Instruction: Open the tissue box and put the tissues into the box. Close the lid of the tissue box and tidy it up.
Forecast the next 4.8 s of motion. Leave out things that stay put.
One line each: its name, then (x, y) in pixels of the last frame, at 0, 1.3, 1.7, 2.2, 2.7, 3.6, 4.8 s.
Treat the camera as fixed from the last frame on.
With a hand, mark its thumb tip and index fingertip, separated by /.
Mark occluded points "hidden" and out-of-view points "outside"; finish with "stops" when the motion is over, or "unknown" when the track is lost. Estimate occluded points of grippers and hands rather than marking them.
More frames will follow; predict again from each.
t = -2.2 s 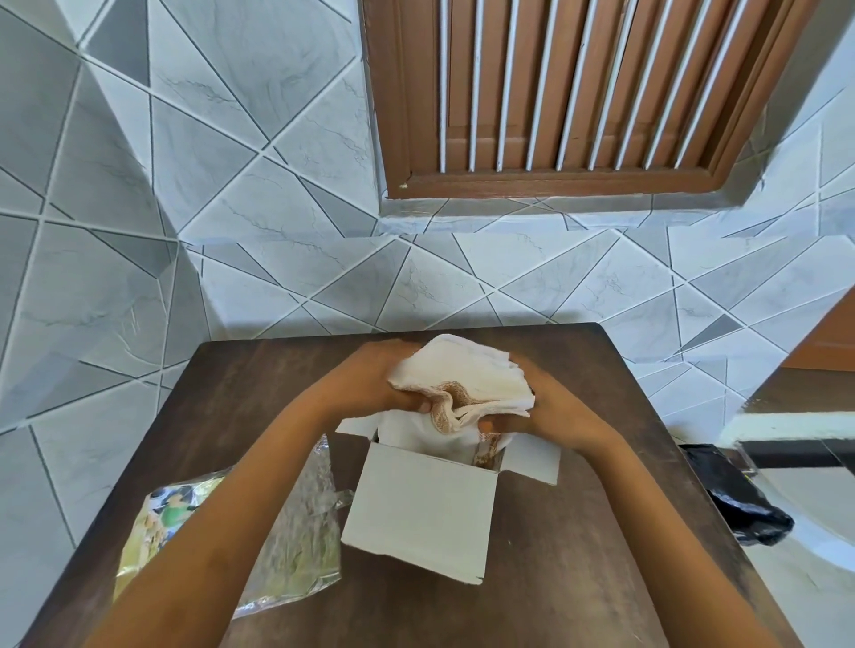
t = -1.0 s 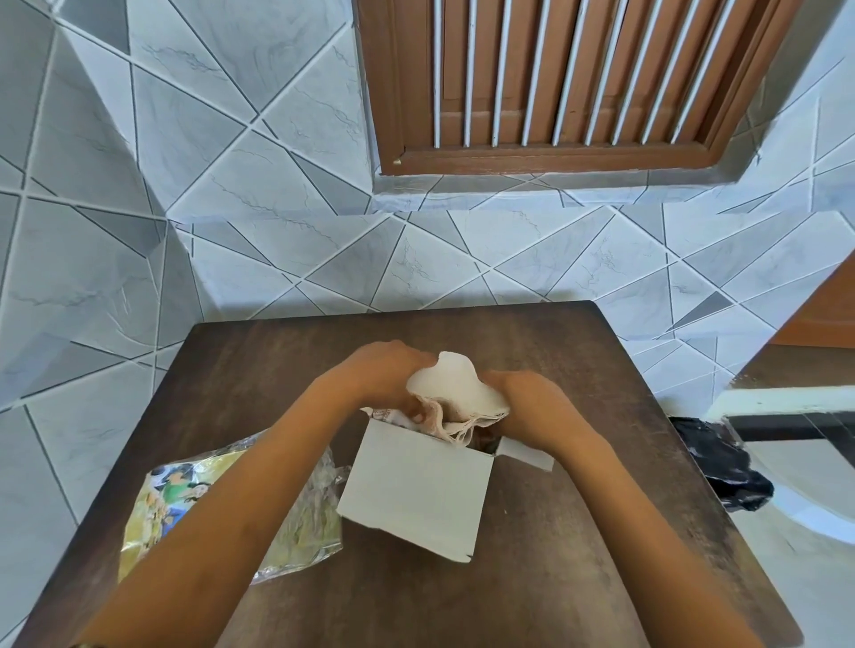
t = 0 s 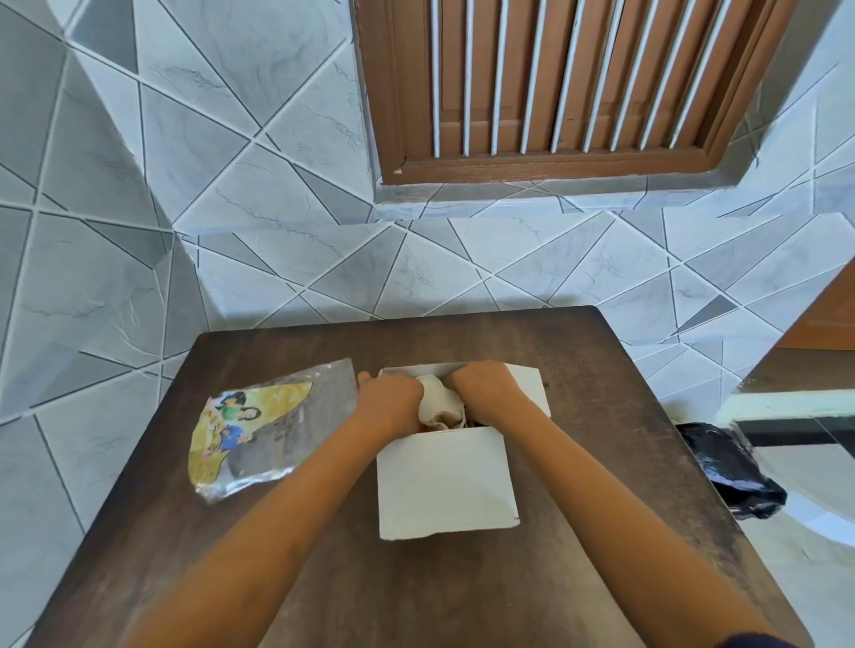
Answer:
black and orange cardboard tissue box: (445, 448) (442, 437) (443, 432) (446, 434) (403, 403) (415, 427) (413, 423)
left hand: (430, 417)/(414, 399) (385, 381)/(388, 354) (413, 398)/(399, 363) (385, 379)/(384, 378) (407, 418)/(404, 405) (371, 432)/(346, 414) (385, 464)/(369, 402)
right hand: (456, 393)/(454, 386) (459, 401)/(460, 358) (434, 397)/(459, 411) (484, 386)/(506, 350) (453, 383)/(452, 371) (457, 433)/(460, 394) (444, 450)/(446, 402)

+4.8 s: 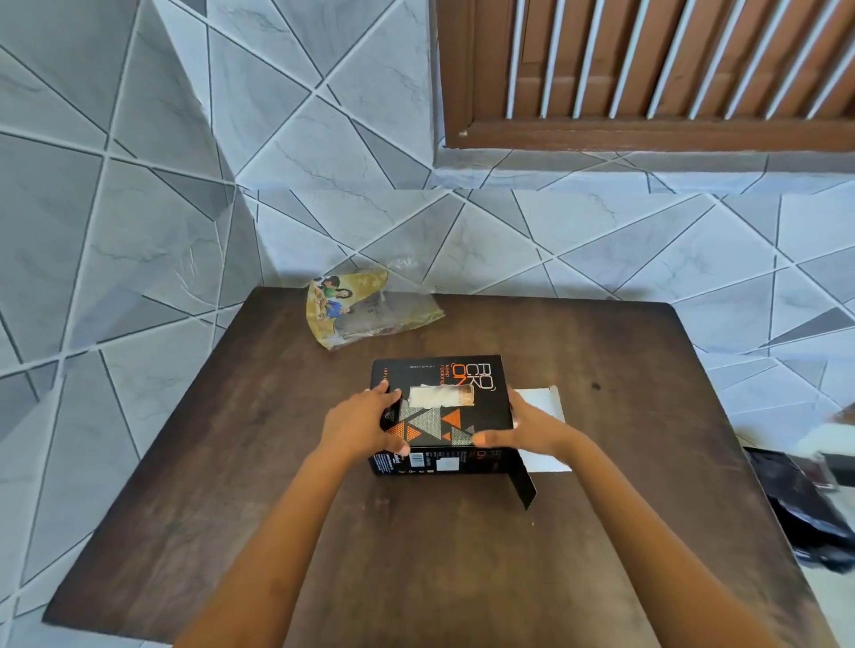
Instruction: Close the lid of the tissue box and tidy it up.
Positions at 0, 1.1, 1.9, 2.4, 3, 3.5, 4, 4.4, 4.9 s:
black and orange cardboard tissue box: (441, 414) (442, 411) (442, 410) (447, 409) (447, 409) (443, 402) (478, 355) (480, 321) (472, 317)
left hand: (408, 448)/(401, 381) (411, 443)/(399, 380) (411, 441)/(399, 382) (419, 439)/(403, 381) (416, 440)/(403, 382) (414, 429)/(404, 389) (432, 374)/(445, 343) (434, 337)/(449, 309) (427, 332)/(437, 308)
right hand: (472, 444)/(481, 392) (521, 411)/(545, 383) (521, 422)/(550, 374) (529, 400)/(521, 370) (521, 395)/(519, 379) (462, 431)/(482, 387) (503, 381)/(508, 344) (504, 343)/(509, 309) (489, 336)/(498, 305)

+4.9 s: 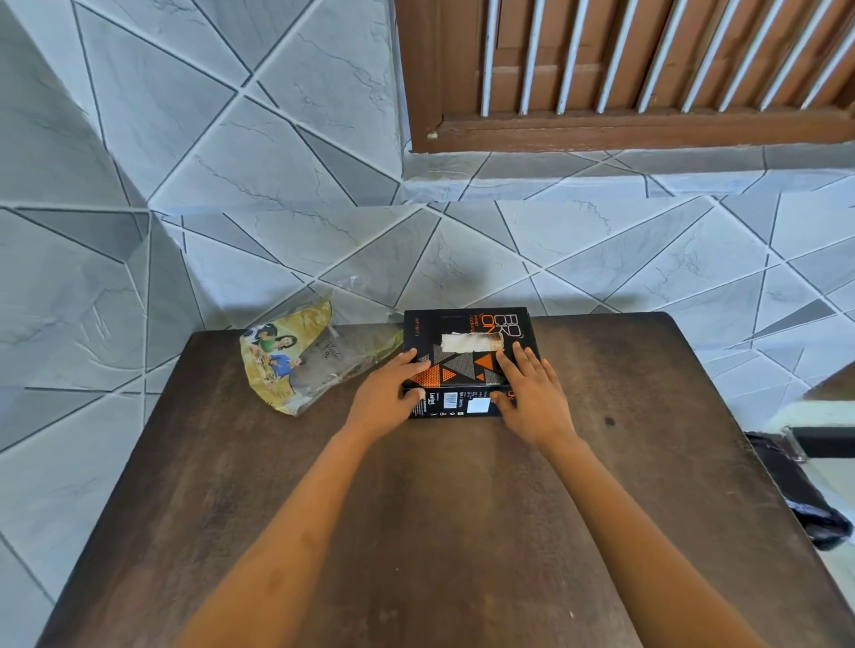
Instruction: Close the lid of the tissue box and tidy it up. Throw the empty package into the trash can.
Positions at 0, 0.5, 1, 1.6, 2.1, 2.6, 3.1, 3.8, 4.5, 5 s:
clear and yellow plastic package: (313, 354) (309, 352) (282, 400) (318, 497) (387, 506) (424, 532) (522, 524) outside outside outside
left hand: (419, 387)/(428, 355) (295, 421)/(295, 387) (224, 464)/(248, 446) (305, 536)/(296, 527) (359, 486)/(365, 467) (406, 514)/(412, 509) (517, 539)/(523, 511) outside outside outside
right hand: (494, 385)/(500, 345) (372, 409)/(366, 387) (330, 471)/(328, 406) (332, 489)/(317, 479) (419, 511)/(442, 449) (440, 538)/(430, 511) (522, 520)/(527, 495) outside outside outside

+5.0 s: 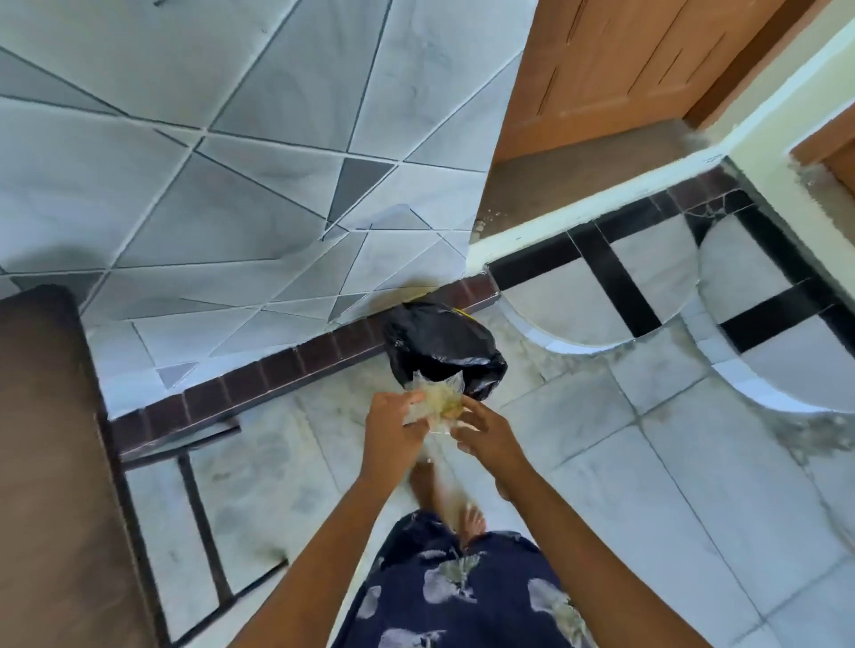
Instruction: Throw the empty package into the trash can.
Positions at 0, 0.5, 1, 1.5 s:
clear and yellow plastic package: (437, 402) (443, 364) stops
left hand: (427, 418)/(423, 397) (432, 365)/(431, 360) stops
right hand: (453, 432)/(449, 401) (453, 376)/(449, 368) (446, 366)/(445, 355) (452, 362)/(451, 351)

